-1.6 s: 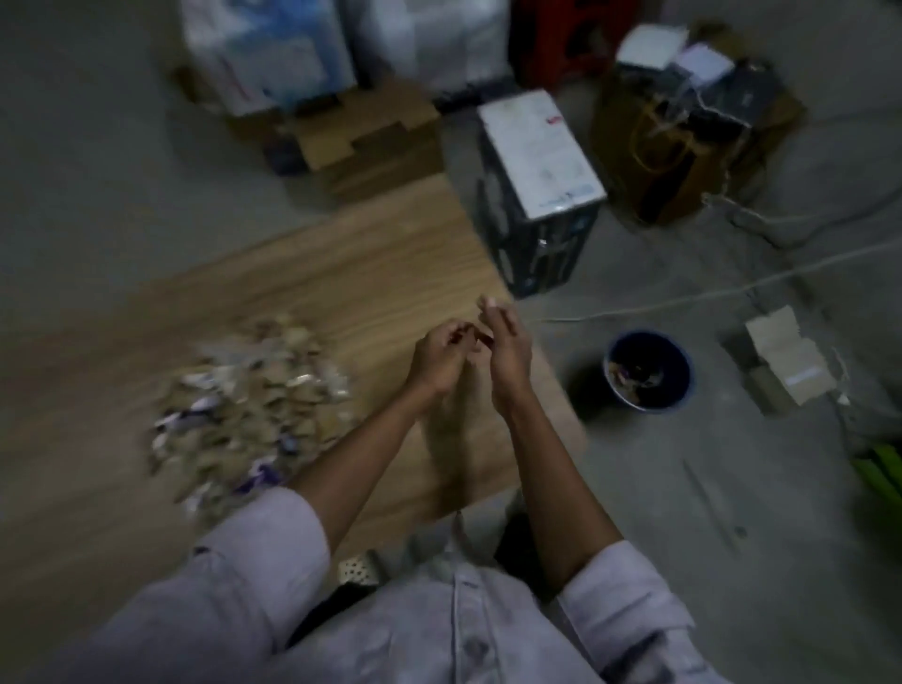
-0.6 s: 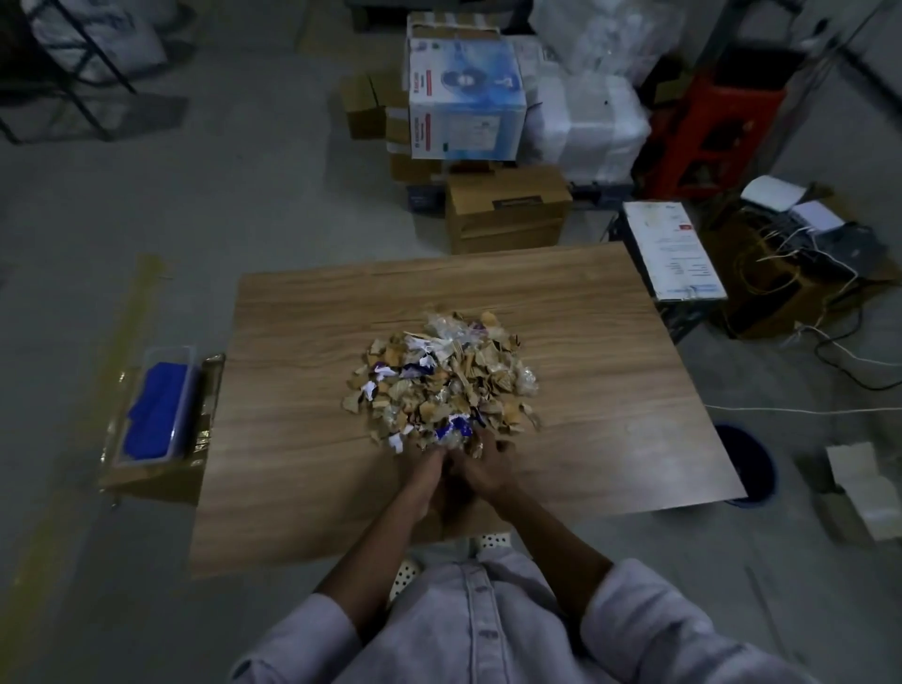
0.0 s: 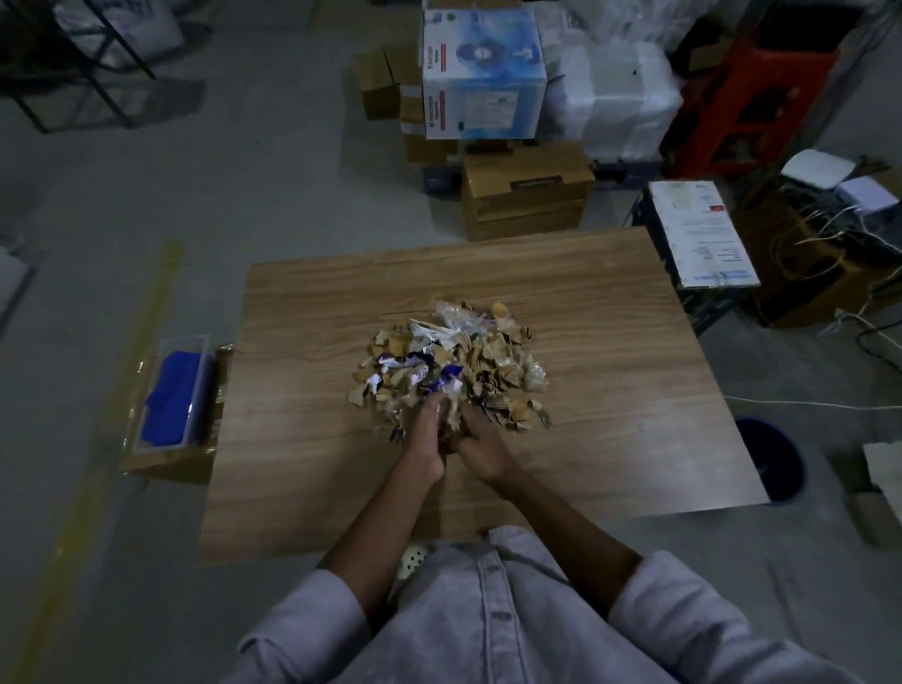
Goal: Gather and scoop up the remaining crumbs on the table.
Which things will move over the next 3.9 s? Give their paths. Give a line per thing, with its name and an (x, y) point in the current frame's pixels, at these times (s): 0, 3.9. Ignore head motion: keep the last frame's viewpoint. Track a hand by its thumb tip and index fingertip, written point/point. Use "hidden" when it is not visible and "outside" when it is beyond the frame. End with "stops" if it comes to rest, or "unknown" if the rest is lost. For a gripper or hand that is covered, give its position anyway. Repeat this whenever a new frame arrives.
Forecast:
left hand: (450, 393)/(464, 406) (486, 409)/(489, 412)

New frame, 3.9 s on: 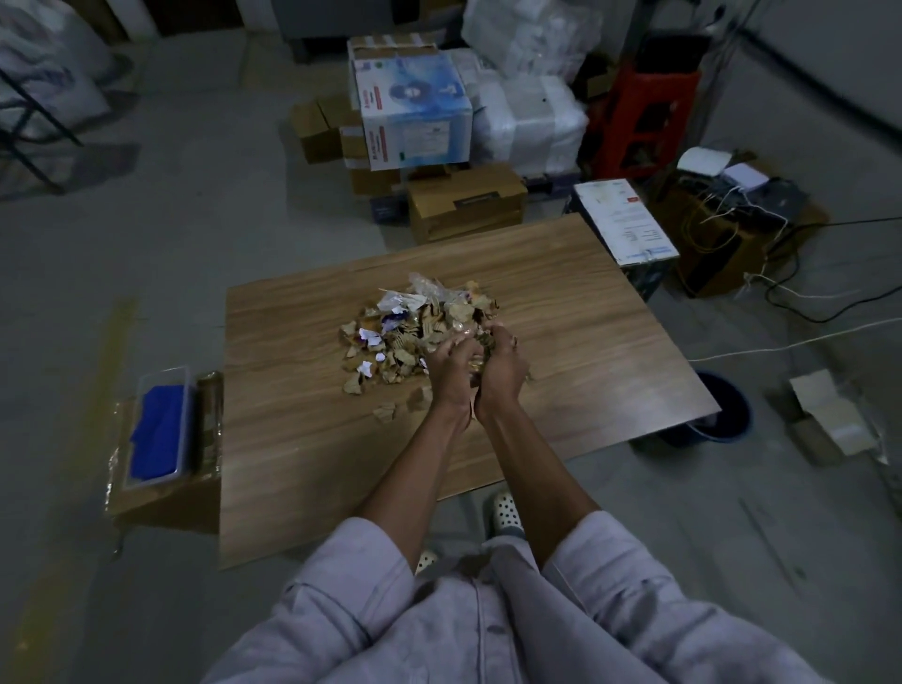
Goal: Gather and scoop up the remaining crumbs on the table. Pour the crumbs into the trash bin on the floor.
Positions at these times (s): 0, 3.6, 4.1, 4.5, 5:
pile of cardboard scraps and wrappers: (430, 338) (423, 334) (423, 334) (422, 331) (421, 318)
left hand: (481, 343)/(484, 347) (435, 446)/(447, 454) (456, 397)/(412, 401) (410, 369)/(363, 387) (394, 326)/(362, 325)

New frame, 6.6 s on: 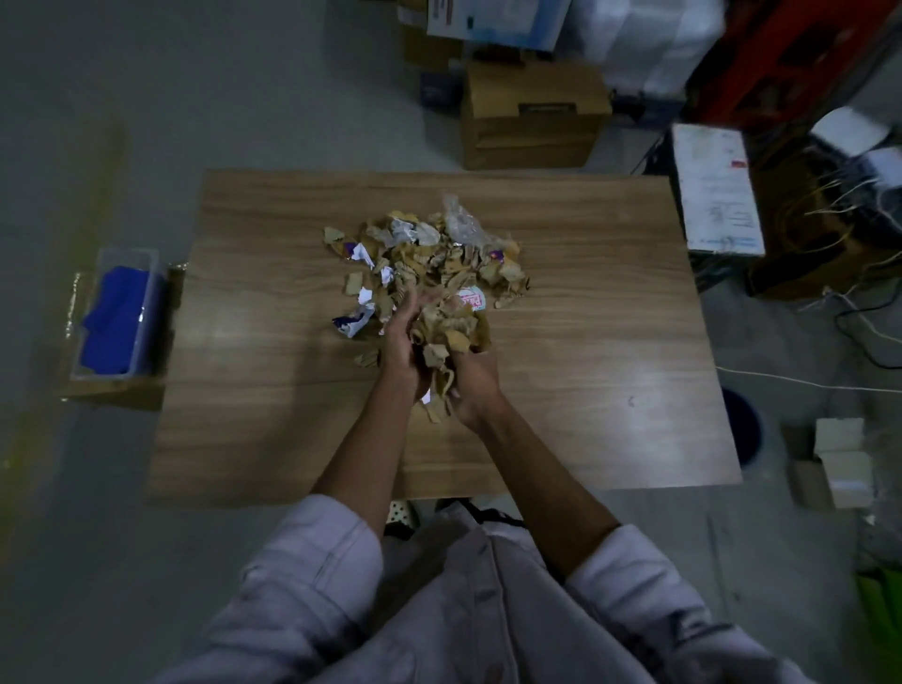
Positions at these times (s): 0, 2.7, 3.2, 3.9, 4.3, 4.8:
pile of cardboard scraps and wrappers: (443, 310) (861, 406) (737, 432) (583, 360) (421, 286) (421, 286)
left hand: (418, 282)/(448, 296) outside (780, 403)/(774, 419) (836, 366)/(828, 379) (597, 355)/(614, 360) (386, 393)/(402, 387)
right hand: (433, 337)/(436, 327) outside/(881, 384) (792, 415)/(768, 421) (860, 405)/(832, 396) (702, 386)/(678, 366) (473, 391)/(470, 386)

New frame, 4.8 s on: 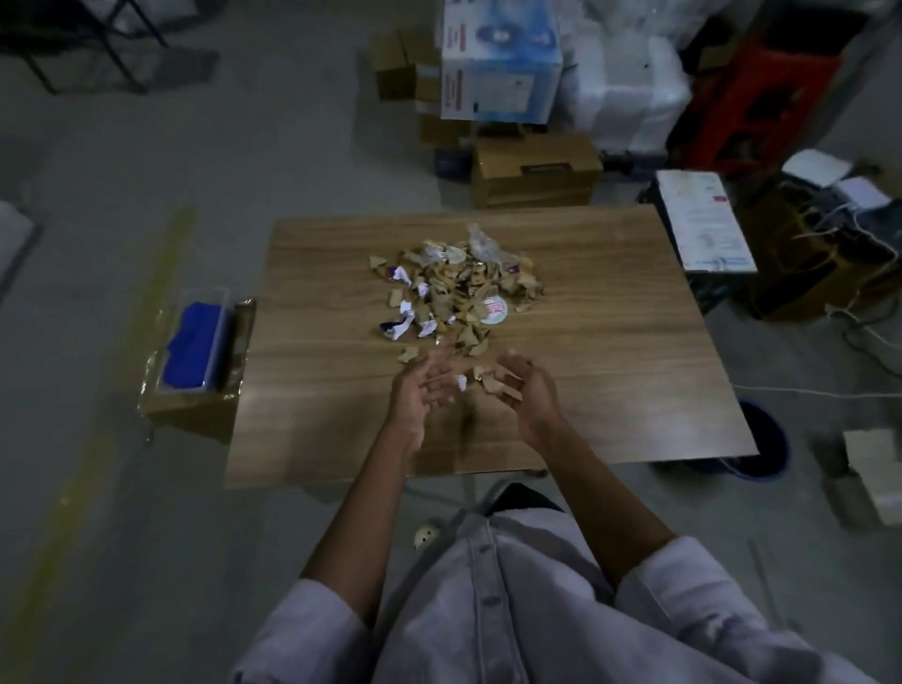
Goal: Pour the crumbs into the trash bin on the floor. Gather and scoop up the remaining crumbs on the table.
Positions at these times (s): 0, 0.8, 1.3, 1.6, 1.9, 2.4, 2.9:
left hand: (436, 358)/(447, 357) (475, 362)/(473, 349) (441, 321)/(389, 321) (457, 285)/(415, 285) (423, 272)/(394, 263) (440, 264)/(448, 261) (446, 300)/(423, 285)
right hand: (506, 357)/(503, 355) (480, 374)/(481, 358) (489, 360)/(498, 344) (497, 330)/(510, 318) (482, 277)/(528, 243) (442, 297)/(457, 241) (457, 290)/(456, 259)

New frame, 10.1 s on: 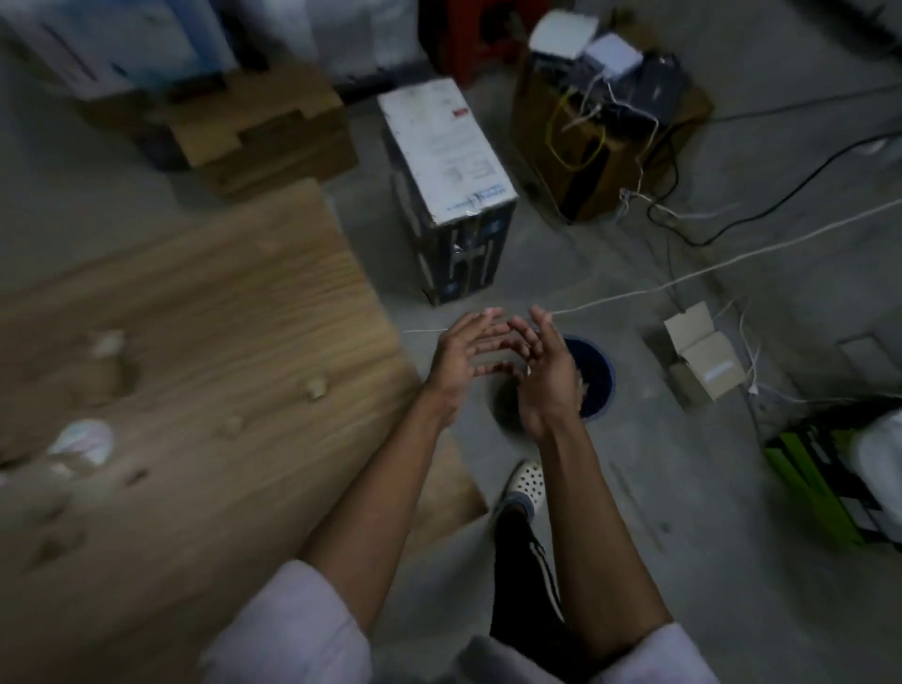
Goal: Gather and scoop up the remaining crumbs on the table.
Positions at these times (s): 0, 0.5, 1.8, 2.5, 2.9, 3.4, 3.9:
pile of cardboard scraps and wrappers: (578, 359) (578, 359) outside (13, 455) outside outside (6, 494)
left hand: (489, 314)/(506, 316) (18, 587)/(57, 576) (88, 565)/(100, 541) (14, 482)/outside outside outside outside

